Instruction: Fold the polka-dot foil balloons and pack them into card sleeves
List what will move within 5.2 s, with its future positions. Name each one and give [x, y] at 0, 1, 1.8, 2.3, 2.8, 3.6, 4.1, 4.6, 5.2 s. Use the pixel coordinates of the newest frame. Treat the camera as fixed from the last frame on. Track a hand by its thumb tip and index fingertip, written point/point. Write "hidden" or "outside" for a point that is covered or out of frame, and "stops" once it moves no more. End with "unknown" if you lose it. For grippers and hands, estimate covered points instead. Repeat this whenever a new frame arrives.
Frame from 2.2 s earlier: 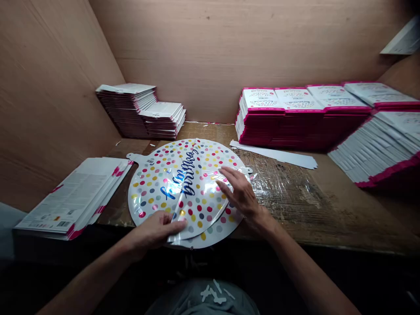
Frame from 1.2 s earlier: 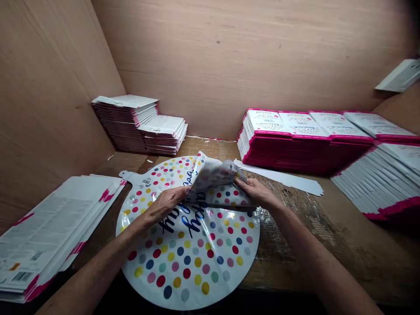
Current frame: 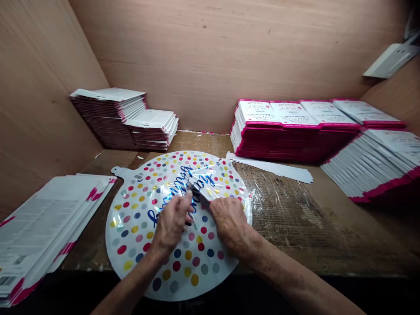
polka-dot foil birthday balloon: [211, 182] [202, 198] [192, 198] [192, 193] [188, 192] [214, 244] [213, 233] [239, 228] [203, 241]
white printed card sleeve: [41, 229] [41, 229] [41, 229] [41, 229] [41, 229] [18, 238] [115, 214] [177, 198] [174, 203]
left hand: [193, 192]/[194, 202] [180, 213]/[188, 213] [174, 194]/[177, 191] [179, 201]/[178, 201] [186, 199]/[172, 186] [74, 217]/[64, 223] unknown
right hand: [210, 219]/[208, 216] [223, 214]/[212, 207] [190, 217]/[181, 210] [206, 186]/[208, 195] [193, 181]/[197, 178] [212, 222]/[221, 227] [211, 217]/[220, 220] [241, 214]/[240, 214] [204, 219]/[213, 225]

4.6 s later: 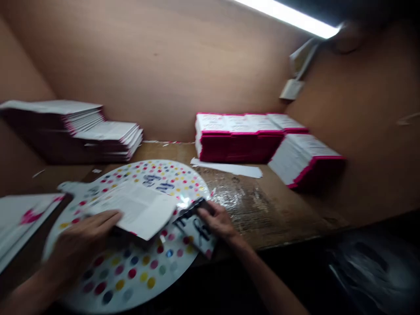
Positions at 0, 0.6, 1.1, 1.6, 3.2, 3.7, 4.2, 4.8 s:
polka-dot foil birthday balloon: [197, 227] [162, 247] [170, 239] [168, 233] [150, 233] hidden hidden hidden
white printed card sleeve: [136, 210] [132, 215] [135, 206] [133, 197] [127, 208] [149, 214] [153, 216] [185, 205]
left hand: [110, 231]/[123, 221] [144, 232]/[151, 224] [136, 227]/[143, 233] [148, 219]/[155, 211] [106, 209]/[156, 202] [129, 215]/[168, 207] [137, 210]/[158, 213] [170, 229]/[170, 214]
right hand: [198, 213]/[198, 215] [162, 225]/[173, 230] [169, 222]/[174, 201] [171, 207]/[175, 213] [161, 245]/[148, 229] unknown

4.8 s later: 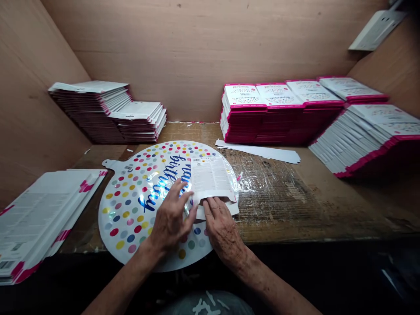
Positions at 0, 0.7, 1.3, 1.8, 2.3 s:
white printed card sleeve: [213, 186] [203, 195] [214, 211] stops
left hand: [198, 206]/[197, 192] [185, 214]/[187, 216] [209, 211]/[214, 201] [213, 213]/[215, 201] [210, 220]/[213, 214]
right hand: [210, 218]/[204, 202] [204, 228]/[195, 223] [222, 224]/[219, 225] [214, 227]/[221, 224] [235, 247]/[225, 240]

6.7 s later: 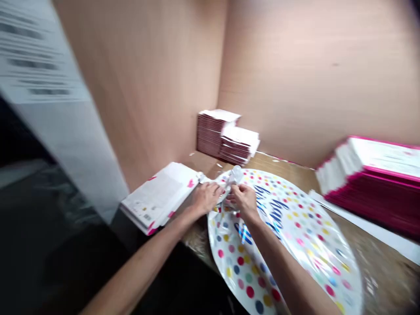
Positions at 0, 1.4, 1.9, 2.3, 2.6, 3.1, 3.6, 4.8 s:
polka-dot foil birthday balloon: [262, 223] [314, 243] [295, 240] [308, 210] [303, 205] [295, 204] [310, 214] [274, 218]
left hand: [224, 192]/[225, 191] [308, 239]/[287, 240] [290, 233]/[278, 216] unknown
right hand: [232, 185]/[232, 193] outside/[388, 289] [359, 303]/[340, 270] [337, 221]/[331, 226] [360, 232]/[349, 240] [325, 235]/[319, 218] unknown

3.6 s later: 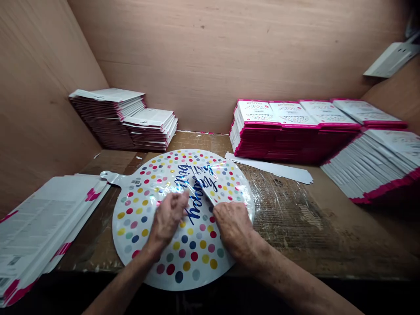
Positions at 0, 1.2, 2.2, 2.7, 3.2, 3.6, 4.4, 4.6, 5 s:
polka-dot foil birthday balloon: [211, 179] [189, 196] [183, 219] [181, 201] [184, 197] [179, 219] [179, 223] [179, 202] [178, 199]
left hand: [189, 188]/[186, 194] [167, 204]/[163, 201] [156, 241]/[167, 236] [159, 209]/[153, 202] [164, 204]/[157, 200] [154, 218]/[169, 208] [157, 232]/[177, 221] [166, 208]/[166, 209] [169, 198]/[155, 186]

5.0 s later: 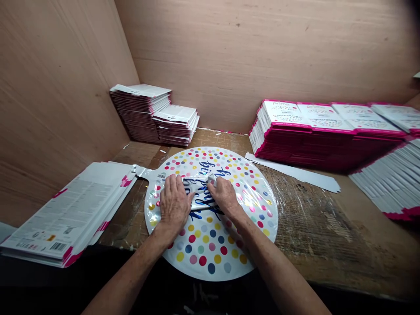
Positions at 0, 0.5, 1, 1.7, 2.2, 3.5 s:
polka-dot foil birthday balloon: [200, 192] [201, 206] [224, 235] [243, 240] [245, 254] [235, 229]
white printed card sleeve: [67, 208] [67, 208] [68, 213] [186, 213] [210, 205] [213, 186]
left hand: [192, 191]/[179, 178] [193, 190]/[191, 190] [116, 199]/[109, 197] [154, 217]/[166, 208] [207, 217]/[196, 202] [214, 216]/[215, 223]
right hand: [211, 183]/[214, 186] [200, 200]/[200, 191] [218, 215]/[227, 223] [237, 219]/[243, 228] [238, 230]/[240, 238] [239, 206]/[241, 212]

